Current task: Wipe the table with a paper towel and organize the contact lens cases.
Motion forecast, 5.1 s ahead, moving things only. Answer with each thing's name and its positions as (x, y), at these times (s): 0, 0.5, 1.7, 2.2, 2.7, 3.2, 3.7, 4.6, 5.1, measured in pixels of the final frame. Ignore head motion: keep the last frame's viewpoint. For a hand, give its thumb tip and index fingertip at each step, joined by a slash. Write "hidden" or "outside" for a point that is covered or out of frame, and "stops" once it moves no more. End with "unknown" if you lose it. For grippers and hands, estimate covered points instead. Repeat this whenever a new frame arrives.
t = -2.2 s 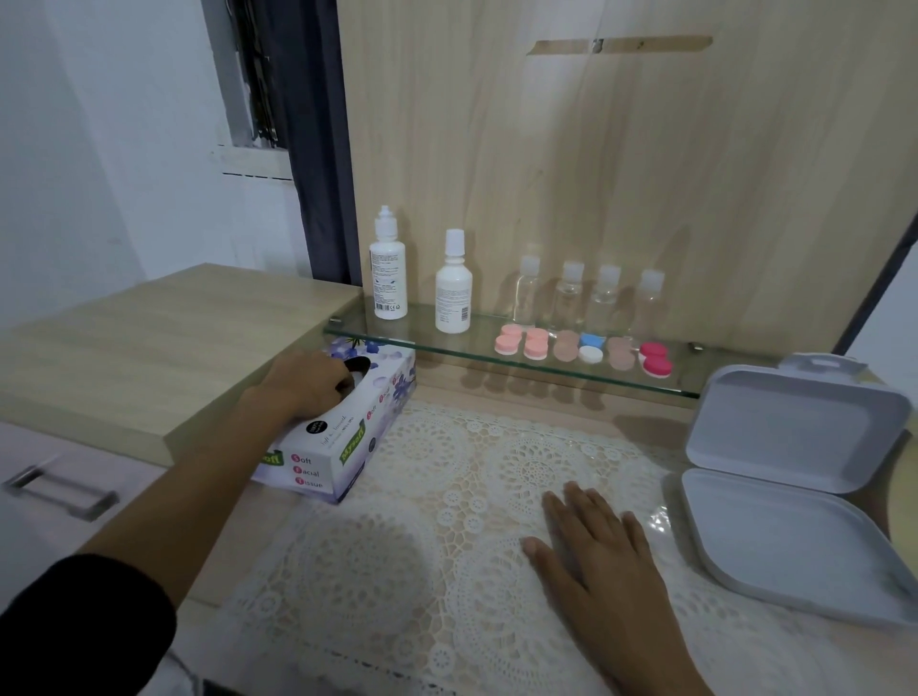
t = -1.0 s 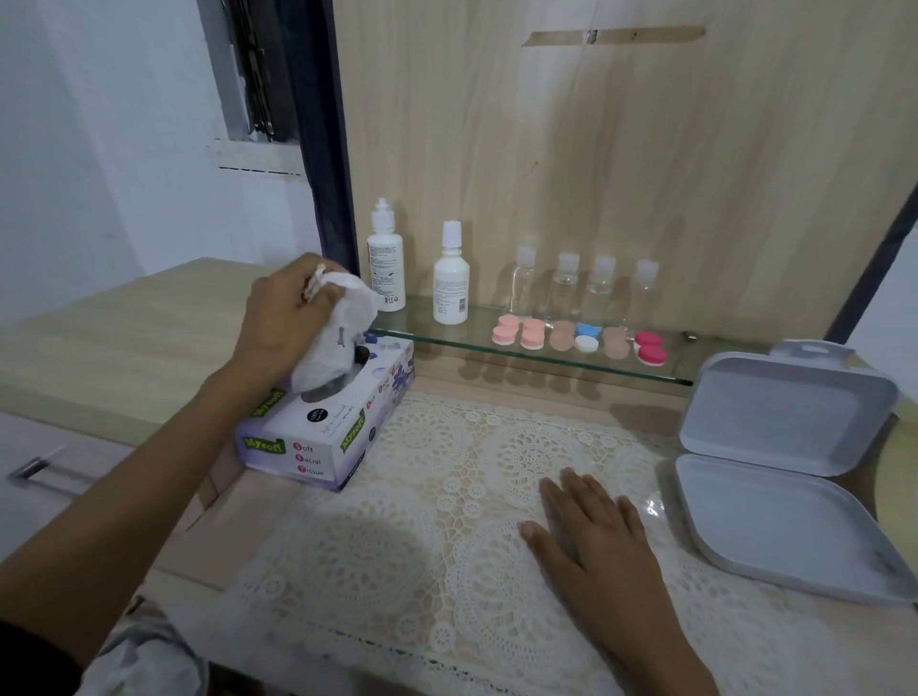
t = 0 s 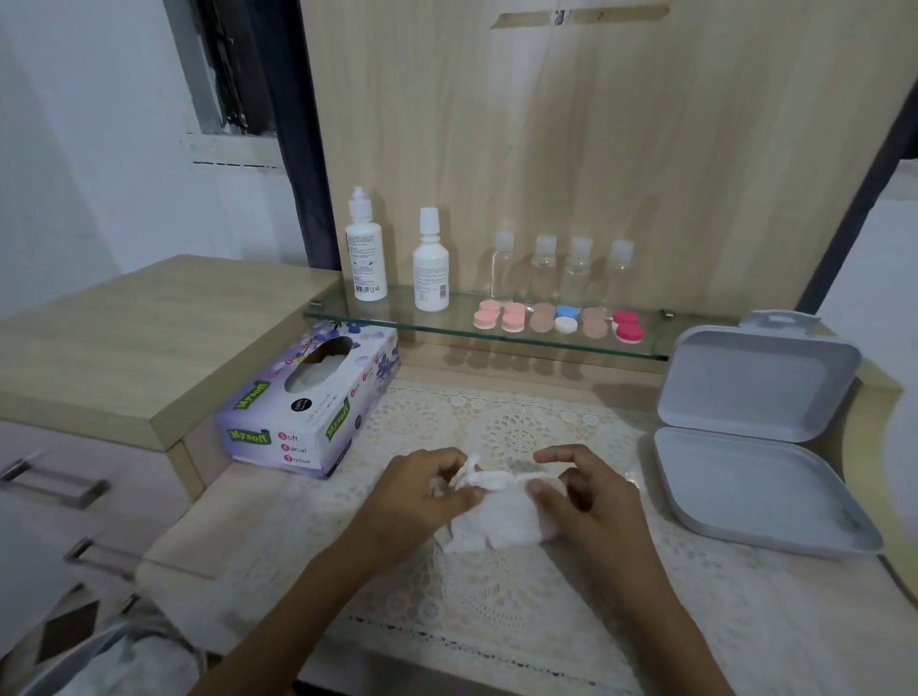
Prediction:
white paper tissue: (499, 511) (504, 523) (535, 546) (517, 434) (484, 511) (466, 421) (396, 485) (463, 523) (577, 436)
left hand: (489, 488)/(480, 487) (476, 504)/(465, 448) (399, 531)/(405, 471) (400, 528)/(399, 481) (396, 534)/(396, 497) (362, 615)/(368, 553) stops
right hand: (531, 481)/(529, 458) (440, 565)/(453, 473) (470, 587)/(492, 497) (461, 442)/(487, 404) (436, 529)/(440, 462) (420, 419)/(436, 392) (353, 510)/(331, 474) (416, 554)/(397, 496) (518, 426)/(536, 395)

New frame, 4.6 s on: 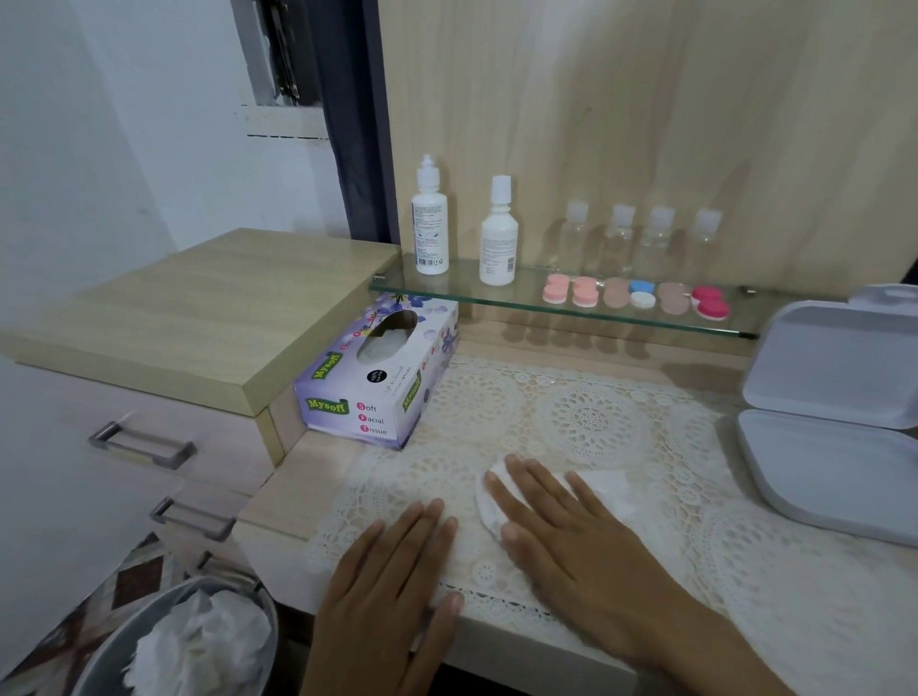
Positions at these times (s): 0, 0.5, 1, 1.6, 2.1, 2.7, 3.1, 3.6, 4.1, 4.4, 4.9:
white paper tissue: (552, 498) (653, 416) (542, 404) (654, 440) (680, 535) (602, 563) (905, 618) (847, 620) (905, 635) (702, 560) (584, 438)
right hand: (507, 526)/(481, 469) (590, 404)/(605, 373) (492, 408)/(497, 375) (593, 436)/(606, 397) (613, 543)/(615, 473) (539, 592)/(534, 504) (845, 620)/(805, 520) (770, 629)/(760, 521) (796, 605)/(827, 535) (621, 576)/(644, 490) (516, 440)/(547, 399)

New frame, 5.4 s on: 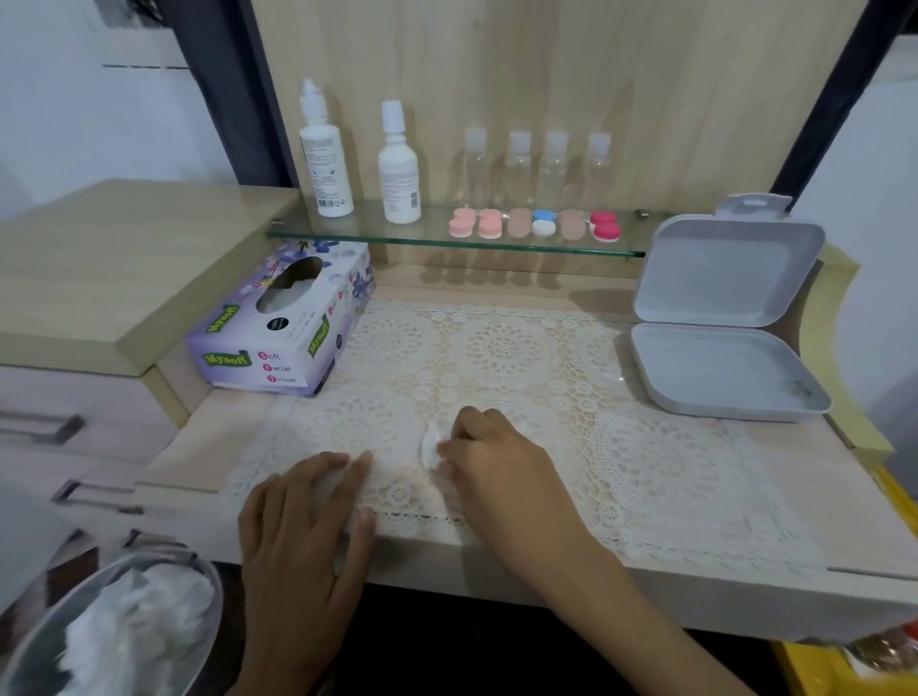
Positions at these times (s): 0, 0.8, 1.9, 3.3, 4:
white paper tissue: (435, 448) (227, 531) (126, 642) (126, 642) hidden
left hand: (362, 501)/(364, 452) (87, 560)/(115, 523) outside (285, 461)/(310, 428) (470, 460)/(475, 424)
right hand: (466, 488)/(454, 483) (183, 490)/(181, 494) (185, 619)/(157, 627) (428, 463)/(406, 445) (556, 471)/(545, 414)

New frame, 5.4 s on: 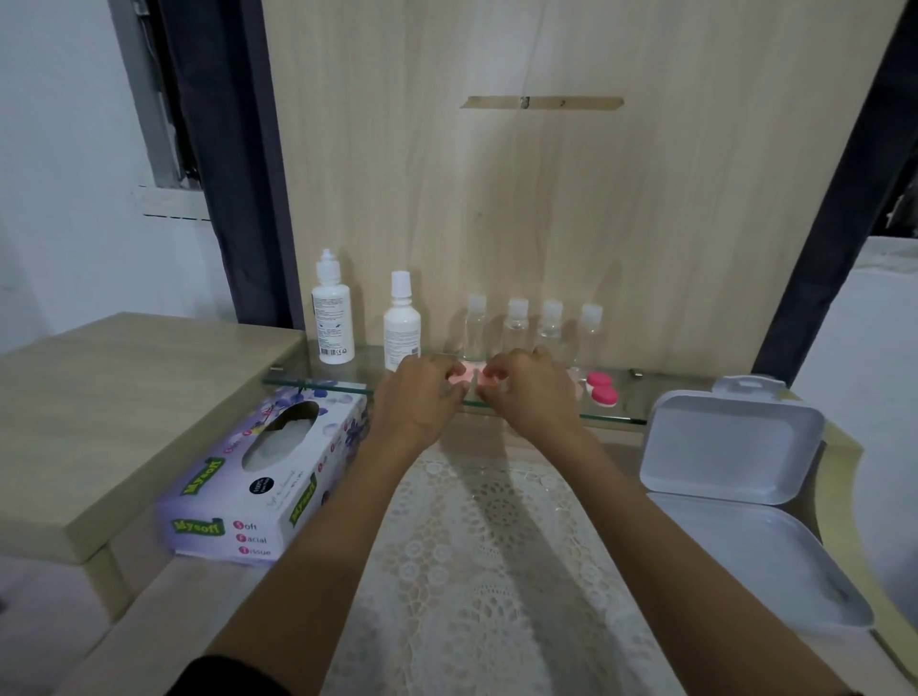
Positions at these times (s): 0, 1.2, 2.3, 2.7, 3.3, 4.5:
blue and white contact lens case: hidden hidden (537, 378) (543, 384) (553, 388) hidden
left hand: (464, 377)/(460, 363) (488, 377)/(493, 366) (518, 374)/(525, 370) (524, 382)/(529, 359) (547, 377)/(555, 373) (584, 382)/(587, 375)
right hand: (484, 377)/(486, 368) (510, 378)/(512, 365) (545, 382)/(544, 374) (564, 381)/(557, 361) (572, 381)/(568, 369) (611, 382)/(609, 386)

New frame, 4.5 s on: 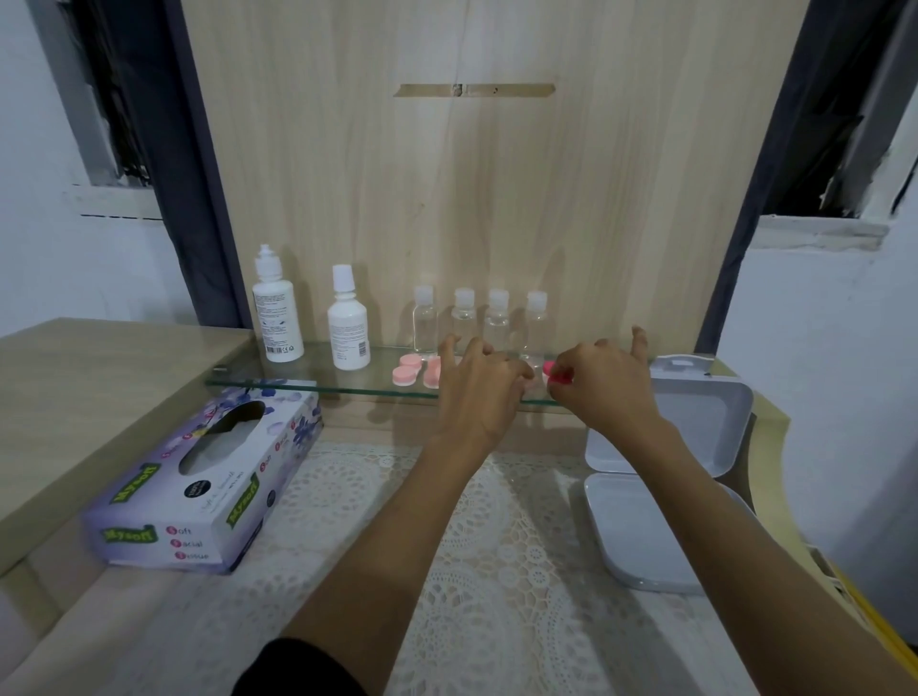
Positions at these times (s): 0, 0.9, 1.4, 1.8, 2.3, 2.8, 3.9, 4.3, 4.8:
left hand: (528, 369)/(532, 362) (500, 370)/(494, 362) (503, 373)/(500, 370) (465, 374)/(470, 348) (442, 375)/(439, 372) (445, 373)/(444, 371) (412, 374)/(409, 363) (364, 363)/(368, 354) (374, 321)/(328, 294)
right hand: (556, 368)/(555, 371) (521, 373)/(514, 365) (527, 372)/(522, 366) (516, 373)/(515, 352) (459, 375)/(452, 359) (468, 372)/(463, 362) (471, 378)/(467, 366) (471, 471)/(456, 454) (463, 546)/(458, 484)

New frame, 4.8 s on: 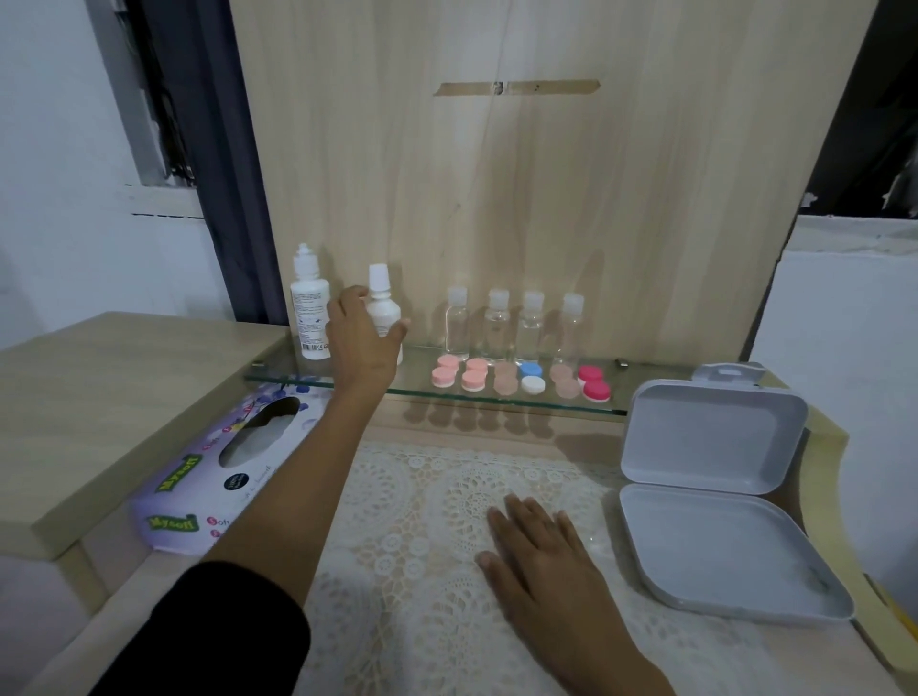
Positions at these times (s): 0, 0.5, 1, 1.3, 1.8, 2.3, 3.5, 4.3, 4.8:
short white solution bottle: (382, 320) (394, 322) (397, 323) (400, 324) (404, 328) (405, 329) (413, 308) stops
left hand: (407, 321)/(363, 293) (404, 325)/(379, 296) (420, 319)/(376, 305) (411, 322)/(382, 302) (408, 327)/(397, 305) (398, 330)/(382, 293) (543, 311)/(543, 282) (505, 292)/(518, 264) (460, 303)/(483, 285)
right hand: (495, 553)/(489, 489) (494, 551)/(488, 488) (492, 552)/(487, 489) (493, 552)/(487, 489) (487, 549)/(488, 490) (485, 544)/(481, 499) (561, 325)/(559, 296) (542, 275)/(553, 255) (489, 298)/(494, 279)

